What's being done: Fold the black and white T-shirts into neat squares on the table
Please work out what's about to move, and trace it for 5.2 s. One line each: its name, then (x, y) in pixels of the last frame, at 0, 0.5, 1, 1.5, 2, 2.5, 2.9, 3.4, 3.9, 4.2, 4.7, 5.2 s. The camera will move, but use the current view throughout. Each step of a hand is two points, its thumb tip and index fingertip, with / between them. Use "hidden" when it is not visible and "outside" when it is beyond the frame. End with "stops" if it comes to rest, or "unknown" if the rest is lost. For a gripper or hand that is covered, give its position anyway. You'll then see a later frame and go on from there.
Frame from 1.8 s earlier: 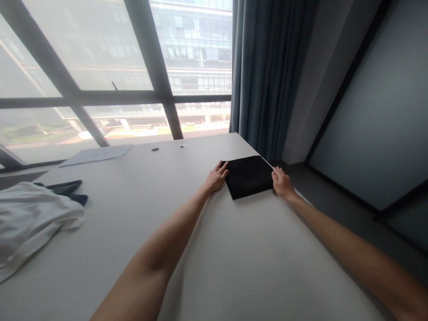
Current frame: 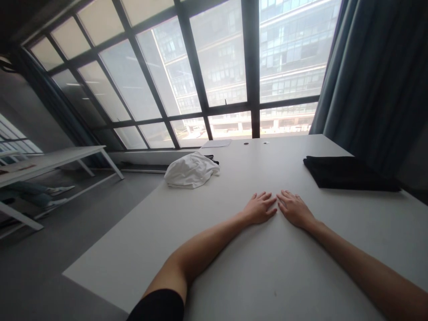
white T-shirt: (191, 170) (190, 170) (195, 172) (216, 178) (225, 183) (233, 190) (234, 188) (243, 181) (243, 181) (243, 181) (243, 181) (240, 194)
left hand: (277, 211)/(278, 198) (212, 178)/(210, 173) (225, 183)/(217, 181) (264, 201)/(258, 198) (247, 190)/(247, 186) (267, 206)/(263, 194) (266, 204)/(265, 194) (279, 193)/(280, 179) (321, 185)/(323, 173) (324, 186)/(325, 176) (223, 178)/(226, 172) (218, 195)/(217, 189)
right hand: (279, 203)/(276, 196) (280, 204)/(276, 197) (280, 204)/(277, 197) (279, 203)/(276, 196) (277, 203)/(272, 193) (276, 205)/(270, 199) (276, 205)/(270, 198) (363, 176)/(361, 172) (371, 172)/(375, 173) (372, 174)/(376, 174) (301, 180)/(296, 179) (278, 202)/(273, 193)

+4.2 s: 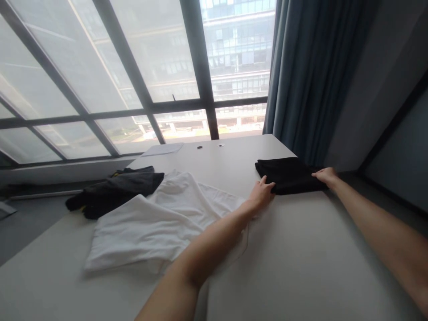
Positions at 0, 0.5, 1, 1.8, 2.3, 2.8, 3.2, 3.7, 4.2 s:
white T-shirt: (164, 220) (164, 220) (156, 254) (135, 288) (129, 296) (166, 264) (168, 277) (139, 318) outside
left hand: (275, 196)/(275, 183) (157, 207)/(163, 197) (149, 235)/(151, 224) (171, 269)/(182, 250) (147, 292)/(166, 255) (132, 244)/(136, 229) (151, 257)/(169, 242) (164, 281)/(182, 269) (141, 283)/(161, 274)
right hand: (311, 174)/(314, 175) (251, 196)/(247, 195) (228, 230)/(222, 218) (206, 263)/(207, 264) (215, 252)/(216, 251) (226, 238)/(227, 241) (227, 239)/(226, 240) (203, 266)/(199, 257) (205, 264)/(204, 270)

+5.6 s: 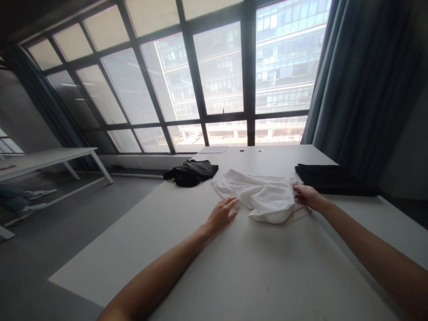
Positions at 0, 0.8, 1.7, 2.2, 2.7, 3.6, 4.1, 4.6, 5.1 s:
white T-shirt: (259, 194) (260, 195) (255, 207) (258, 210) (262, 201) (268, 213) (252, 214) (258, 213) (261, 198)
left hand: (237, 211)/(241, 200) (234, 198)/(237, 197) (207, 232)/(214, 221) (206, 208)/(203, 214) (225, 164)/(224, 166) (251, 211)/(248, 197) (252, 187)/(257, 173) (256, 242)/(260, 223) (234, 208)/(238, 196)
right hand: (291, 186)/(294, 188) (282, 197)/(281, 195) (291, 227)/(285, 221) (296, 204)/(311, 211) (286, 163)/(293, 166) (293, 196)/(296, 201) (271, 227)/(269, 231) (299, 198)/(288, 195) (298, 209)/(297, 209)

